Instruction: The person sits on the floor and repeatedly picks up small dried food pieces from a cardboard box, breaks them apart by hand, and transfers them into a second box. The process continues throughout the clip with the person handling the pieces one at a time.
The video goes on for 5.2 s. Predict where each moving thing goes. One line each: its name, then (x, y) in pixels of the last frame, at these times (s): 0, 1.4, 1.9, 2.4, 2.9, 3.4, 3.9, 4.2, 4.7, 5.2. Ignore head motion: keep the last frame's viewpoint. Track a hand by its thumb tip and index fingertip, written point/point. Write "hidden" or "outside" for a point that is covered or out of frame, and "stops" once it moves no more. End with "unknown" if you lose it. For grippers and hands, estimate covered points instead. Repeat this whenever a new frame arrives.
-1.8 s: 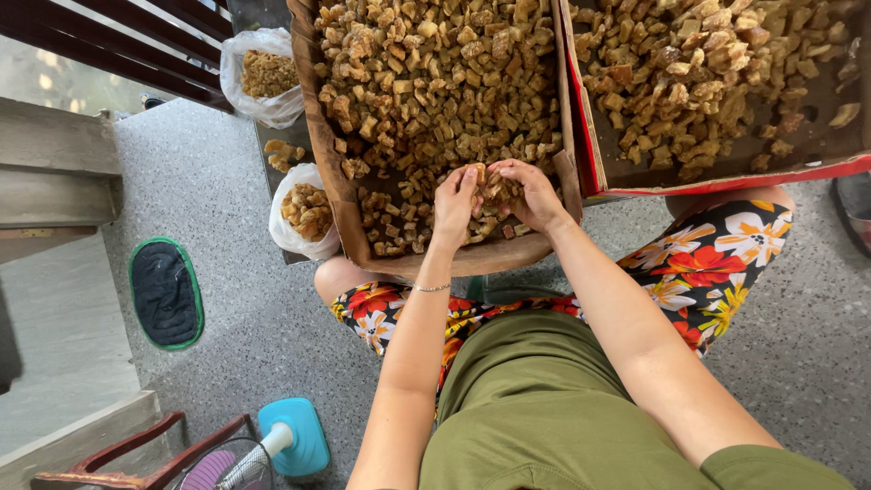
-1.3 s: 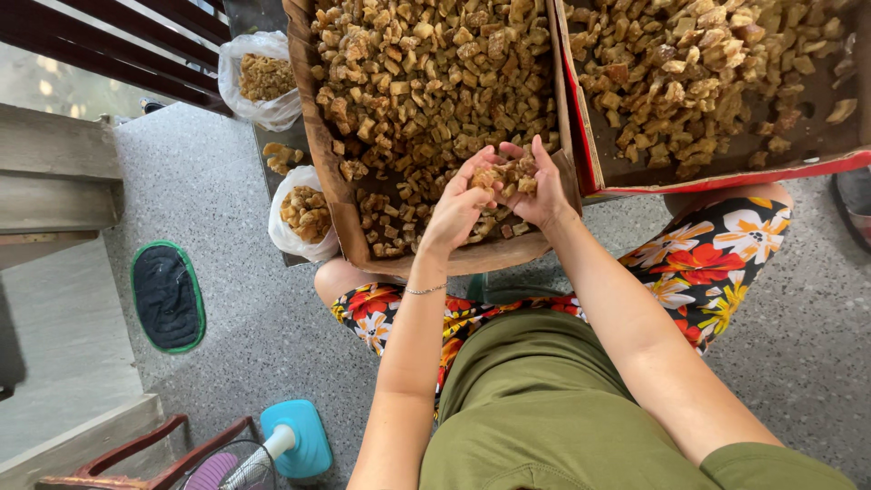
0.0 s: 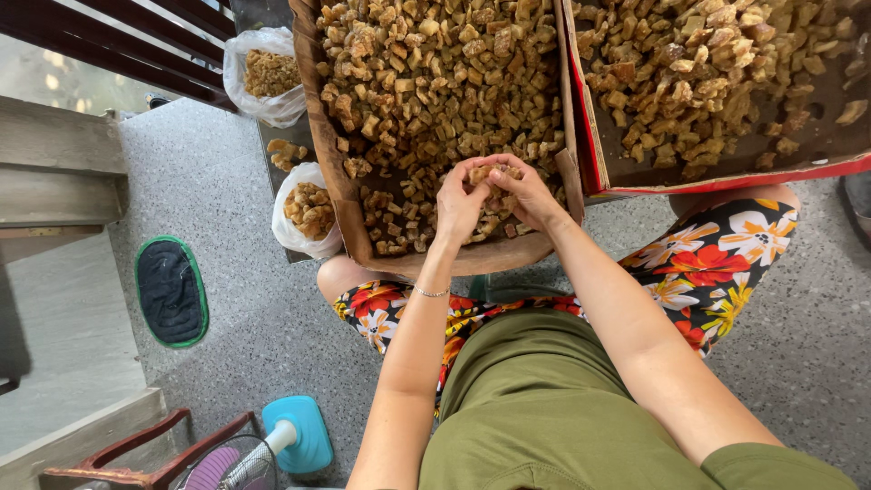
handful of dried food pieces: (495, 178) (633, 39) hidden hidden hidden hidden hidden hidden hidden hidden
handful of dried food pieces: hidden hidden hidden (484, 171) (474, 179) (482, 176) (505, 179) (511, 187) (534, 168) (527, 167)
left hand: (488, 179)/(482, 162) (495, 238)/(459, 180) (461, 226)/(458, 207) (473, 184)/(473, 152) (484, 179)/(471, 164) (455, 166)/(473, 166) (491, 185)/(495, 154) (499, 182)/(498, 144) (474, 161)/(459, 127) (462, 193)/(459, 180)
right hand: (497, 169)/(487, 164) (674, 5)/(631, 11) (553, 88)/(543, 92) (522, 143)/(486, 153) (496, 166)/(480, 159) (508, 155)/(490, 154) (517, 144)/(491, 156) (522, 141)/(492, 156) (553, 131)/(530, 134) (547, 131)/(523, 129)

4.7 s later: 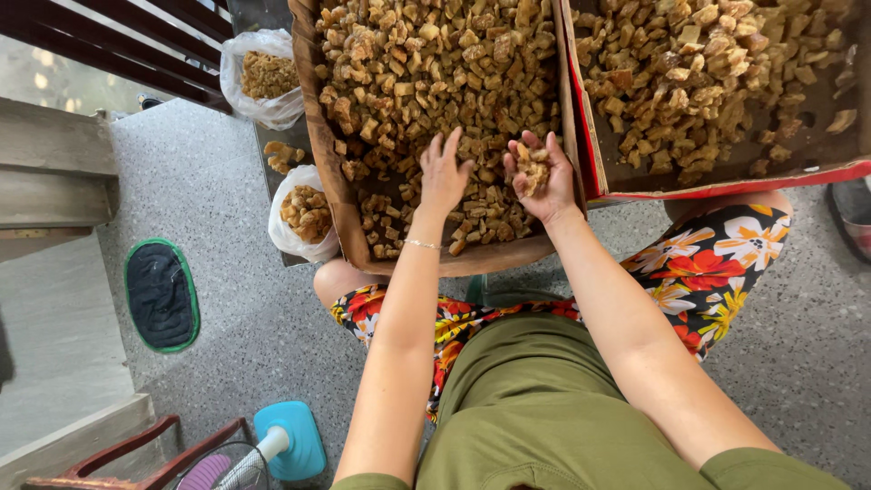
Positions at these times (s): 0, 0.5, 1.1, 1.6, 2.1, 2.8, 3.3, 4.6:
handful of dried food pieces: (532, 170) (525, 169) (509, 174) (511, 169) (513, 169) (516, 171) (685, 18) hidden
left hand: (472, 163)/(458, 129) (460, 195)/(457, 182) (488, 180)/(489, 152) (480, 189)/(478, 142) (507, 192)/(510, 171) (478, 213)/(457, 180) (528, 238)/(506, 197) (485, 186)/(486, 168)
right hand: (551, 134)/(529, 137) (546, 133)/(522, 132) (531, 140)/(499, 141) (538, 138)/(500, 132) (530, 141)/(493, 139) (529, 138)/(506, 138) outside (543, 139)/(486, 145)

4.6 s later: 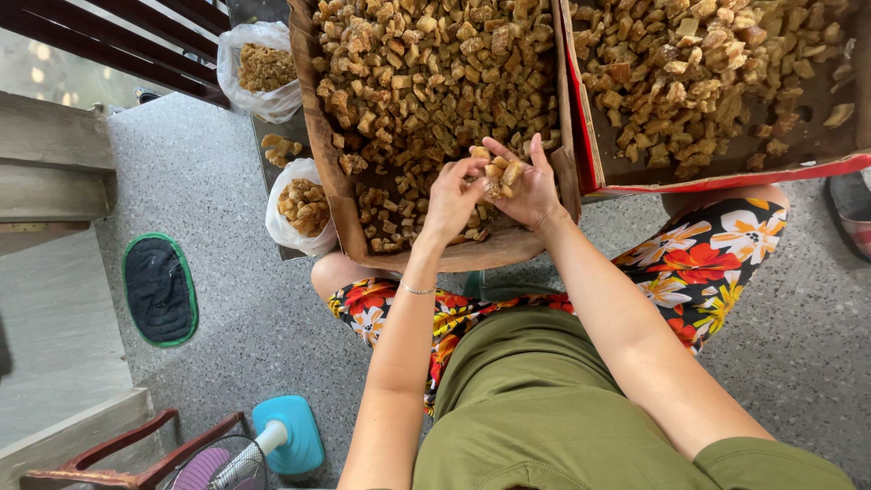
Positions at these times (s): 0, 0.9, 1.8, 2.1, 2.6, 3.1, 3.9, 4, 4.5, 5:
handful of dried food pieces: (499, 174) (504, 179) (517, 173) (513, 167) (510, 167) (502, 176) (518, 173) (545, 136) hidden hidden
left hand: (484, 181)/(485, 164) (486, 174)/(489, 143) (486, 242)/(473, 219) (439, 180)/(445, 181) (470, 146)/(475, 139) (464, 158)/(465, 127) (431, 239)/(391, 200) (434, 238)/(391, 200) (458, 224)/(446, 201) (489, 167)/(499, 157)
right hand: (542, 135)/(486, 140) (536, 137)/(486, 146) (536, 142)/(513, 141) (535, 138)/(505, 138) (537, 135)/(499, 135) (525, 142)/(487, 142) (541, 126)/(518, 143) (583, 90)/(554, 107) (590, 54)/(570, 55) (524, 145)/(487, 148)

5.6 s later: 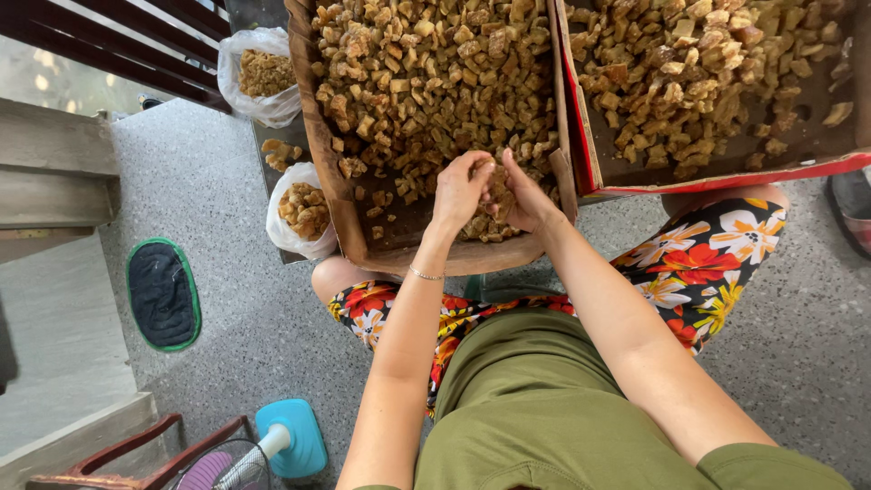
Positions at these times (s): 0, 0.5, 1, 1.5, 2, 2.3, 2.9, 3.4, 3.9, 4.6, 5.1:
handful of dried food pieces: (497, 188) (496, 188) (498, 180) (527, 165) (517, 167) (506, 177) (505, 179) (504, 190) (504, 187) (504, 185) (516, 182)
left hand: (488, 166)/(486, 157) (491, 169)/(487, 164) (474, 152)/(486, 138) (517, 233)/(496, 195) (434, 184)/(437, 186) (485, 159)/(490, 148) (473, 161)/(478, 144) (490, 180)/(489, 158) (488, 178)/(475, 163) (470, 164)/(485, 158) (454, 170)/(456, 159)
right hand: (505, 151)/(485, 175) (511, 148)/(486, 169) (522, 144)/(488, 154) (543, 133)/(522, 130) (543, 133)/(511, 133) (528, 138)/(491, 141) (523, 141)/(494, 143) (499, 162)/(500, 165) (508, 150)/(496, 158) (514, 153)/(497, 158) (520, 142)/(502, 142)

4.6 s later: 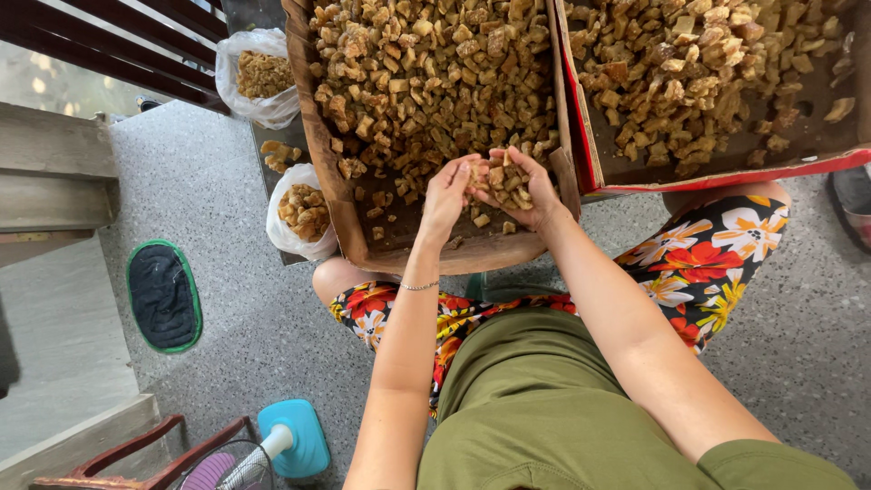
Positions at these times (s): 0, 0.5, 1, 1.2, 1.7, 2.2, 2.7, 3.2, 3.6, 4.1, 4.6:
handful of dried food pieces: (502, 184) (514, 181) outside hidden hidden hidden hidden hidden hidden hidden hidden
left hand: (468, 164)/(483, 157) (452, 170)/(454, 159) (547, 188)/(542, 127) (556, 181)/(561, 126) (472, 176)/(469, 164) (474, 167)/(484, 161) (488, 187)/(479, 165) (481, 180)/(467, 175) (491, 178)/(479, 157) (460, 143)/(477, 134) (486, 167)/(497, 147)
right hand: (512, 152)/(495, 157) (518, 141)/(500, 141) outside outside (530, 131)/(524, 125) (516, 146)/(487, 153) (514, 154)/(498, 151) (505, 153)/(508, 150) (543, 136)/(496, 140) (525, 145)/(494, 146) (527, 140)/(492, 144)

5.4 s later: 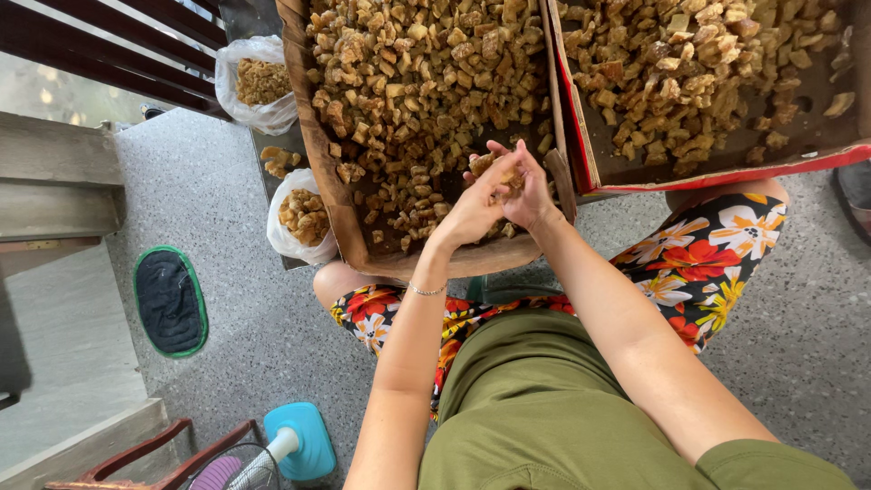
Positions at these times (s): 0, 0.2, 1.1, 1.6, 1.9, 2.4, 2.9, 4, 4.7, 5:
handful of dried food pieces: (502, 176) (509, 178) (509, 174) (501, 176) (497, 184) (494, 179) (487, 195) (504, 177) stops
left hand: (504, 208)/(517, 152) (501, 200)/(519, 150) (432, 184)/(407, 156) (438, 179)/(439, 157) (484, 181)/(492, 155) (463, 166)/(467, 153) (477, 164)/(473, 143) (458, 165)/(471, 150) (492, 194)/(493, 142) (478, 193)/(466, 147)
right hand: (523, 142)/(489, 145) (524, 140)/(491, 144) (532, 138)/(504, 142) (527, 139)/(491, 144) (517, 141)/(483, 145) (503, 157)/(488, 148) (489, 165)/(470, 163) (520, 142)/(494, 143) (518, 141)/(490, 150) (523, 143)/(494, 144)

